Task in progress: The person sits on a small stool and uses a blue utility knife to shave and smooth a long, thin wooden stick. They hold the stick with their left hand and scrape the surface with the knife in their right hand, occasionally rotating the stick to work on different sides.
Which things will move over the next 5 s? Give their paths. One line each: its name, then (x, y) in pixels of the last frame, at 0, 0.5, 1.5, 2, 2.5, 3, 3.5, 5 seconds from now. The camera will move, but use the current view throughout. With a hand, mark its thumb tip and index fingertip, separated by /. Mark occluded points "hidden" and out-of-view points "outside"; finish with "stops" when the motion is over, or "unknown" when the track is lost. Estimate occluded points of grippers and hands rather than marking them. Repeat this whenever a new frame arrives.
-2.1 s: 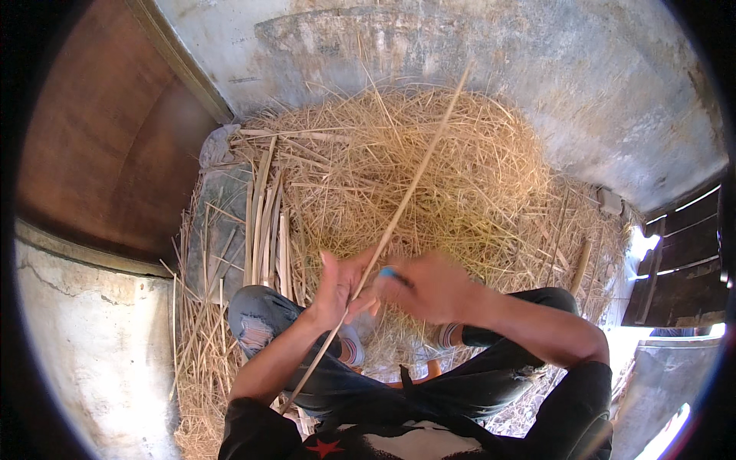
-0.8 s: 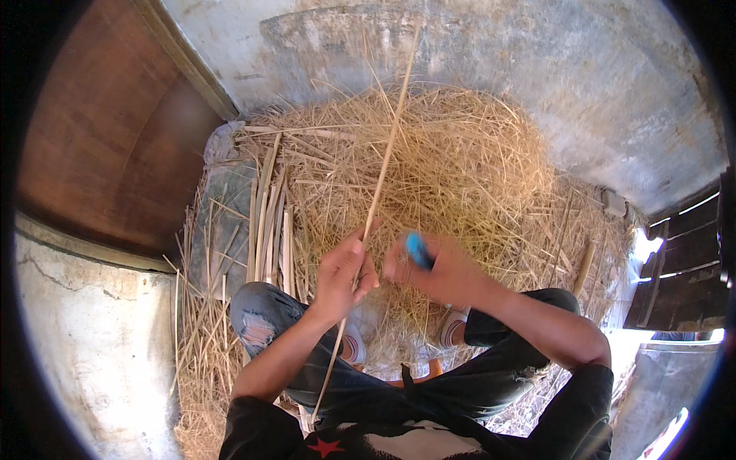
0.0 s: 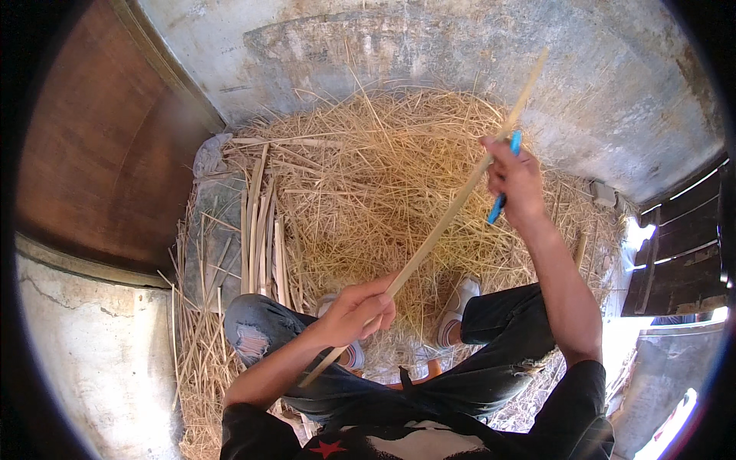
long thin wooden stick: (435, 235) (420, 243) (416, 222) (411, 218) (408, 213) (380, 204) (379, 177) (363, 231)
blue utility knife: (506, 176) (477, 193) (453, 193) (411, 250) (428, 208) (433, 232) (404, 273) (463, 171)
left hand: (386, 297)/(404, 272) (389, 296)/(397, 265) (388, 290)/(394, 257) (385, 288)/(389, 255) (387, 295)/(389, 251) (362, 256)/(368, 232) (350, 248)/(357, 228) (356, 270)/(357, 240)
right hand: (489, 141)/(486, 152) (467, 187)/(470, 188) (433, 208)/(441, 210) (415, 230)/(426, 228) (410, 231)/(422, 234) (402, 250)/(410, 247) (392, 288)/(392, 277) (455, 180)/(467, 170)

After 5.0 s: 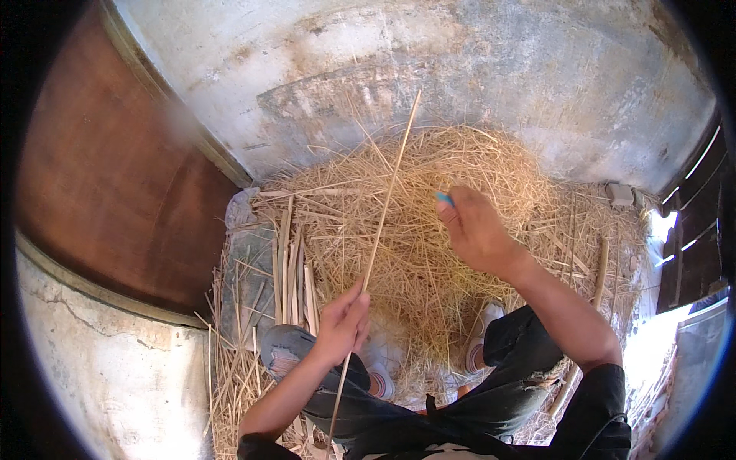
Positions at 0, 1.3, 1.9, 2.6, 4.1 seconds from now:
long thin wooden stick: (370, 267) (411, 293) (404, 289) (383, 277) (358, 274)
blue utility knife: (447, 202) (505, 174) (464, 214) (398, 270) (470, 208)
left hand: (366, 300)/(367, 275) (385, 338)/(390, 310) (392, 327)/(398, 296) (376, 298)/(385, 276) (371, 306)/(381, 300)
right hand: (440, 211)/(452, 200) (497, 168)/(502, 179) (441, 203)/(441, 213) (383, 285)/(397, 269) (461, 215)/(475, 216)

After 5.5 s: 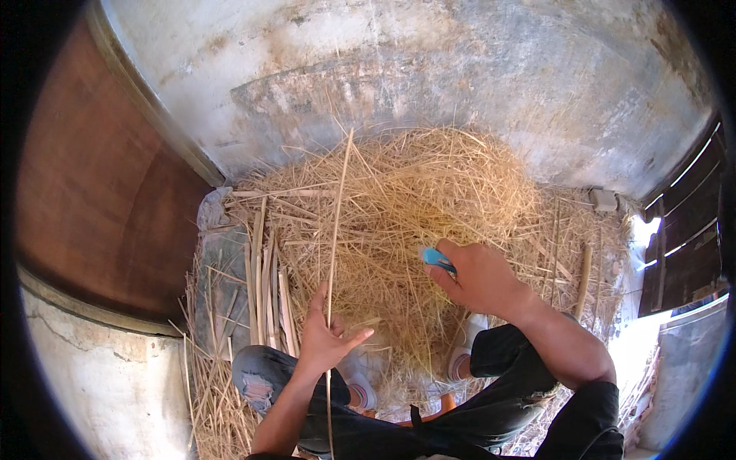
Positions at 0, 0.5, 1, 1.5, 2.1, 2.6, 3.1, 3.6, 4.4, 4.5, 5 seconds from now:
long thin wooden stick: (330, 290) (361, 285) (356, 288) (374, 287) (374, 287) (387, 287) (379, 295) (372, 299) (380, 306) (383, 305) (395, 309)
blue utility knife: (439, 260) (399, 291) (391, 297) (410, 269) (406, 295) (411, 260) (396, 282) (393, 292) (444, 245) (406, 286) (530, 182)
left hand: (367, 329)/(325, 285) (374, 306)/(377, 313) (370, 308)/(369, 314) (371, 314)/(389, 306) (373, 321)/(386, 303) (381, 319)/(396, 304) (378, 323)/(384, 303) (370, 327)/(377, 308) (376, 334)/(384, 313) (378, 330)/(386, 310) (374, 352)/(381, 337)
right hand: (435, 269)/(449, 260) (401, 302)/(413, 288) (393, 308)/(403, 292) (388, 283)/(403, 263) (393, 305)/(399, 295) (384, 274)/(399, 268) (392, 286)/(407, 283) (391, 297)/(402, 285) (431, 250)/(440, 246) (402, 290)/(412, 282) (523, 167)/(520, 188)

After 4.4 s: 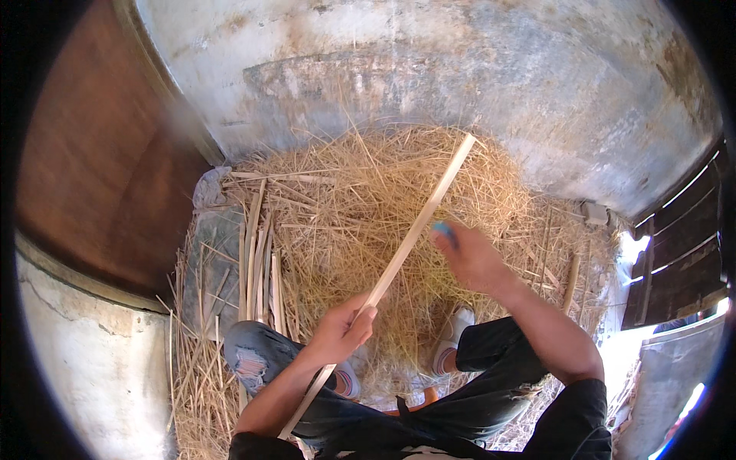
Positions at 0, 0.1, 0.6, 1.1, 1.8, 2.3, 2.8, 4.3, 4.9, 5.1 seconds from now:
long thin wooden stick: (381, 287) (383, 287) (394, 293) (391, 273) (413, 253) (408, 259) (404, 260) (393, 256) (395, 249) (397, 248)
blue utility knife: (446, 233) (407, 270) (530, 185) (452, 205) (472, 199) (461, 210) (455, 209) (432, 210) (400, 268) (404, 266)
left hand: (375, 315)/(384, 296) (377, 312)/(386, 293) (371, 333)/(378, 320) (374, 314)/(382, 292) (374, 323)/(384, 297) (371, 326)/(383, 305) (372, 321)/(384, 302) (371, 308)/(379, 281) stops
right hand: (435, 236)/(442, 236) (403, 273)/(412, 268) (524, 170)/(519, 190) (433, 190)/(437, 204) (473, 198)/(465, 194) (456, 202)/(454, 212) (448, 200)/(457, 219) (415, 229)/(425, 240) (388, 271)/(397, 274) (389, 270)/(405, 279)

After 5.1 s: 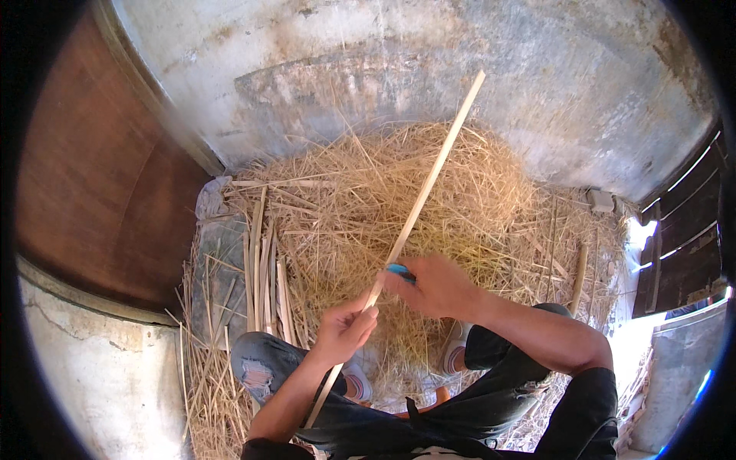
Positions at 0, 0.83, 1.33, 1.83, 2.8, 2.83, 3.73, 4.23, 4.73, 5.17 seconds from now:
long thin wooden stick: (394, 253) (382, 257) (387, 263) (398, 268) (390, 265) (391, 265) (391, 243) (385, 316) (410, 418) (396, 405)
blue utility knife: (401, 273) (420, 231) (416, 229) (452, 185) (397, 290) (396, 294) (404, 239) (417, 287) (447, 417) (433, 411)
left hand: (374, 313)/(382, 288) (365, 309)/(369, 283) (372, 311)/(381, 287) (377, 319)/(381, 292) (378, 308)/(382, 284) (378, 309)/(382, 284) (328, 283)/(332, 271) (374, 363)/(384, 346) (348, 433)/(322, 389) (385, 449)/(388, 412)
right hand: (386, 278)/(404, 285) (413, 236)/(426, 243) (412, 237)/(419, 241) (439, 196)/(440, 201) (393, 287)/(402, 284) (390, 290)/(399, 289) (381, 253)/(397, 254) (386, 300)/(399, 299) (414, 411)/(416, 413) (399, 414)/(401, 406)

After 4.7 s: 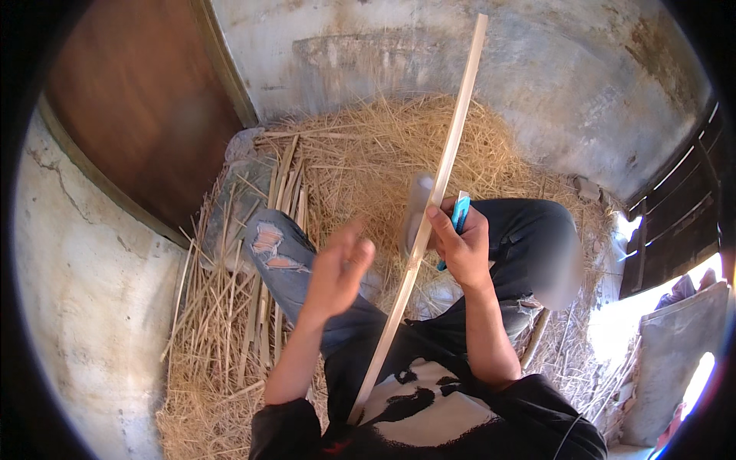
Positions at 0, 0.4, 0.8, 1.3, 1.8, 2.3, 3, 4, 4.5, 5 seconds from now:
long thin wooden stick: (427, 224) (415, 212) (404, 202) (402, 219) (400, 224) (444, 241) (380, 200) (401, 224) (398, 231) (421, 218)
blue utility knife: (457, 223) (445, 220) (424, 228) (409, 239) (412, 231) (544, 162) (461, 218) (420, 228) (540, 163) (492, 157)
left hand: (370, 246)/(351, 214) (401, 270)/(405, 240) (393, 252)/(395, 225) (390, 265)/(396, 238) (380, 279)/(385, 251) (373, 319)/(382, 294) (378, 237)/(375, 215) (395, 262)/(390, 239) (352, 310)/(354, 289) (378, 288)/(382, 263)
right hand: (431, 209)/(431, 222) (418, 216)/(419, 217) (422, 234)/(422, 226) (410, 237)/(412, 221) (414, 230)/(418, 218) (542, 150)/(539, 157) (449, 216)/(457, 219) (419, 221)/(433, 217) (542, 141)/(531, 155) (476, 140)/(465, 145)

